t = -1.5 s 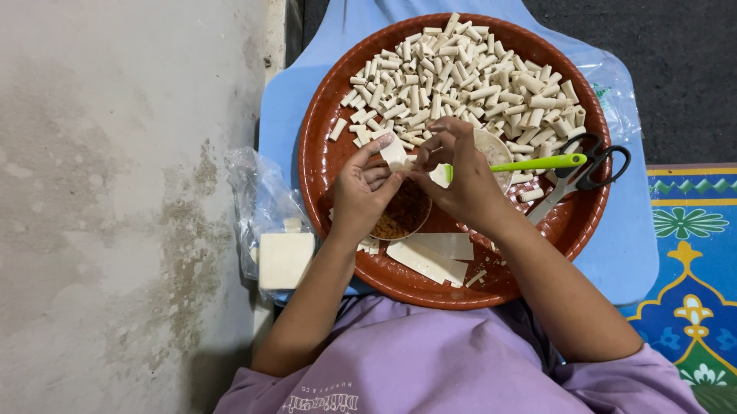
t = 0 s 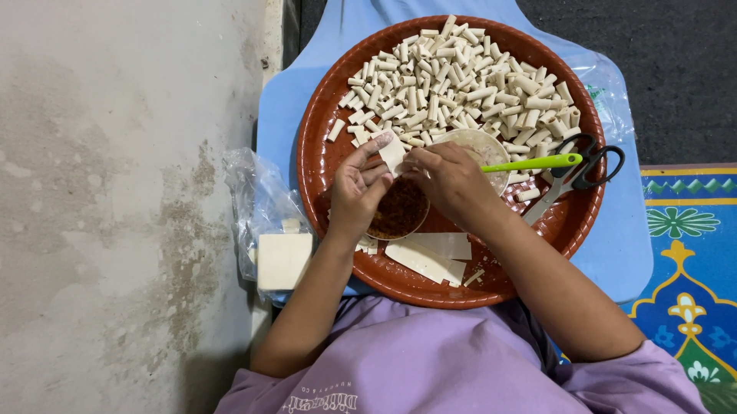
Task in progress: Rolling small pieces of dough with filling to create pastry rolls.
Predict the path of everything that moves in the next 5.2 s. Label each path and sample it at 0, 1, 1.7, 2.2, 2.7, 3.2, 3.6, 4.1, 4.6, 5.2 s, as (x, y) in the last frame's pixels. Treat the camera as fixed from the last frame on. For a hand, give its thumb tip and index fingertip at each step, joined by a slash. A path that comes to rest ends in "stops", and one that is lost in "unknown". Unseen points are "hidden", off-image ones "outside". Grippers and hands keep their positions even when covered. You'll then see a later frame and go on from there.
left hand: (390, 177)/(384, 139) (394, 173)/(389, 138) (396, 176)/(390, 145) (396, 171)/(393, 146) (394, 173)/(393, 146) (396, 176)/(398, 145) (391, 181)/(397, 150) (397, 181)/(399, 148) (394, 181)/(397, 149) (403, 171)/(366, 133)
right hand: (412, 171)/(408, 154) (412, 171)/(409, 151) (410, 169)/(406, 159) (410, 173)/(415, 158) (408, 167)/(409, 157) (416, 166)/(412, 154) (413, 166)/(412, 150) (413, 165)/(408, 154) (419, 160)/(417, 149) (415, 160)/(428, 137)

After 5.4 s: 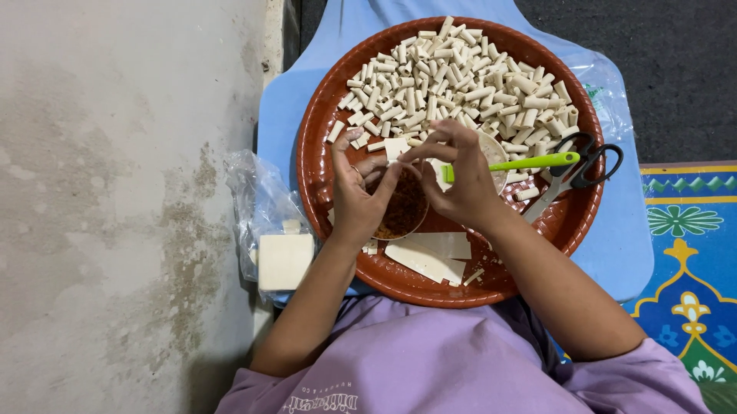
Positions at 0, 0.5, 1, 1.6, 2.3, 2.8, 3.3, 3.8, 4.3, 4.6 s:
small white pastry wrapper: (396, 151) (402, 147) (407, 154) (408, 169) (404, 160) (404, 159) (406, 161) (412, 166) (421, 177) (421, 176)
green silicone pastry brush: (512, 164) (512, 164) (512, 164) (512, 164) (512, 164) (496, 168) (506, 151) (511, 157) (513, 159) (520, 157)
left hand: (399, 167)/(358, 133) (403, 167)/(369, 127) (406, 171)/(371, 129) (401, 179)/(371, 134) (396, 167)/(376, 133) (396, 168)/(374, 139) (398, 169)/(377, 140) (405, 174)/(383, 143) (417, 182)/(403, 143) (415, 183)/(403, 142)
right hand: (423, 158)/(434, 128) (433, 161)/(449, 99) (439, 161)/(450, 100) (416, 157)/(439, 105) (549, 156)/(594, 121) (499, 161)/(490, 158) (535, 132)/(528, 140) (547, 127)/(543, 147) (570, 134)/(559, 137) (578, 133)/(567, 141)

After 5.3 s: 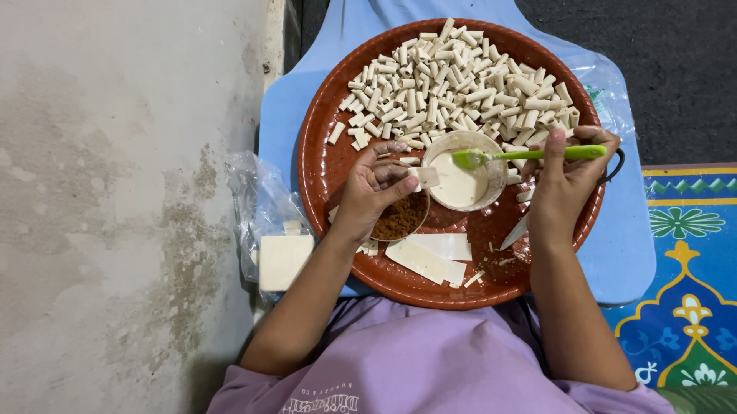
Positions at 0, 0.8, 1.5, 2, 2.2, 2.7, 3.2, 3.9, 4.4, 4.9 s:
small white pastry wrapper: (425, 177) (422, 183) (418, 182) (423, 184) (423, 178) (429, 170) (466, 169) (462, 160) (462, 163) (465, 173)
left hand: (413, 183)/(401, 145) (421, 188)/(398, 152) (425, 192)/(405, 150) (420, 187)/(403, 148) (422, 188)/(401, 146) (431, 184)/(411, 142) (471, 180)/(451, 130) (463, 167)/(439, 122) (463, 169)/(438, 121) (460, 181)/(465, 151)
right hand: (559, 129)/(579, 133) (488, 146)/(505, 123) (425, 186)/(421, 183) (434, 186)/(432, 179) (429, 186)/(429, 180) (442, 179)/(437, 168) (474, 171)/(469, 130) (489, 190)/(475, 167) (508, 198)/(474, 167) (521, 197)/(486, 166)

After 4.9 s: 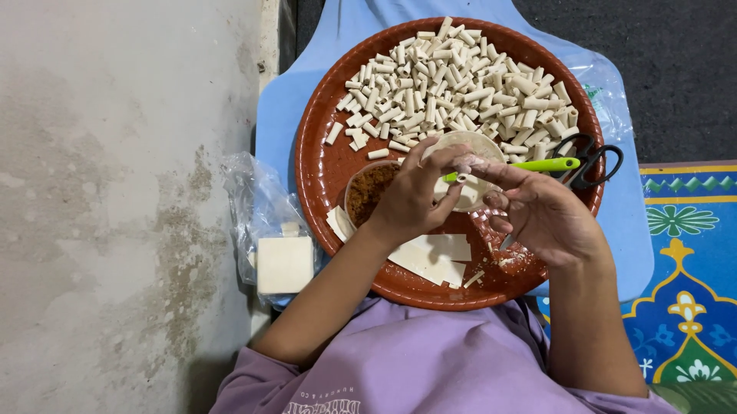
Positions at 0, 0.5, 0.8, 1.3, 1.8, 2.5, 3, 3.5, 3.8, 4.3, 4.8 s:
small white pastry wrapper: (462, 174) (457, 165) (453, 162) (446, 155) hidden hidden hidden hidden hidden hidden hidden
small white pastry wrapper: hidden hidden hidden hidden hidden hidden (444, 264) (442, 208) (444, 212) (435, 204) (350, 150)
left hand: (457, 181)/(461, 151) (455, 175)/(429, 121) (448, 166)/(424, 118) (442, 156)/(432, 128) (369, 116)/(366, 109) (418, 251)/(425, 245) (445, 263)/(442, 255) (431, 193)/(432, 186) (444, 202)/(439, 190) (425, 202)/(426, 188) (356, 169)/(338, 150)
right hand: (518, 198)/(482, 166) (516, 203)/(491, 165) (524, 205)/(491, 178) (549, 200)/(518, 183) (543, 211)/(531, 174) (531, 206)/(527, 172) (542, 201)/(564, 167) (503, 182)/(525, 161) (461, 197)/(460, 192) (464, 183)/(482, 158) (408, 197)/(404, 193)

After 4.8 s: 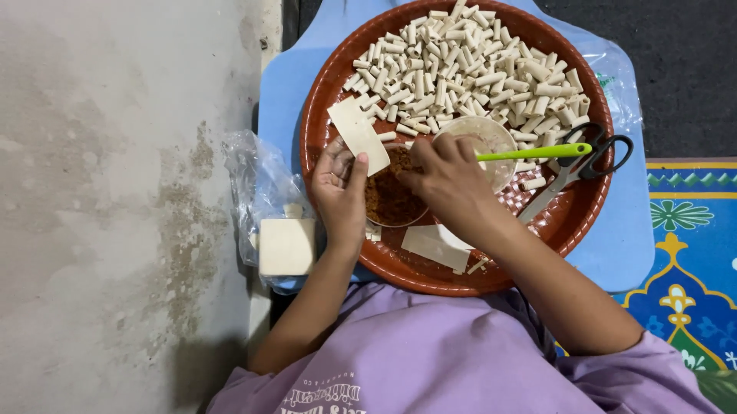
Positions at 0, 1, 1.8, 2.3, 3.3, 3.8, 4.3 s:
small white pastry wrapper: (358, 135) (370, 140) (389, 149) (391, 154) (391, 155) (393, 160) (398, 163)
left hand: (364, 154)/(346, 135) (368, 168)/(364, 140) (384, 171)/(391, 144) (379, 175)/(386, 146) (378, 173)/(390, 140) (381, 175)/(388, 143) (382, 177)/(394, 148)
right hand: (415, 186)/(411, 181) (414, 176)/(421, 177) (407, 164)/(406, 164) (414, 162)/(415, 147) (402, 174)/(397, 163) (416, 179)/(411, 171) (414, 176)/(410, 173)

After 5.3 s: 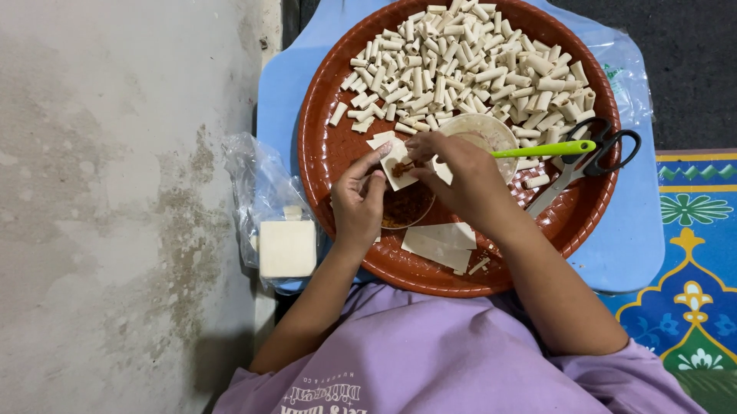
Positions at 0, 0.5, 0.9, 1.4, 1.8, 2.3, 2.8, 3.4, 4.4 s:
left hand: (380, 175)/(389, 141) (399, 169)/(391, 143) (384, 165)/(385, 147) (378, 166)/(388, 146) (378, 163)/(388, 146) (370, 164)/(378, 147) (390, 181)/(389, 155) (401, 176)/(395, 156) (386, 173)/(388, 155)
right hand: (411, 171)/(413, 147) (413, 166)/(410, 145) (425, 158)/(429, 125) (398, 174)/(391, 169) (404, 170)/(399, 175) (400, 186)/(395, 168) (408, 174)/(404, 145) (410, 173)/(416, 129) (403, 176)/(392, 159)

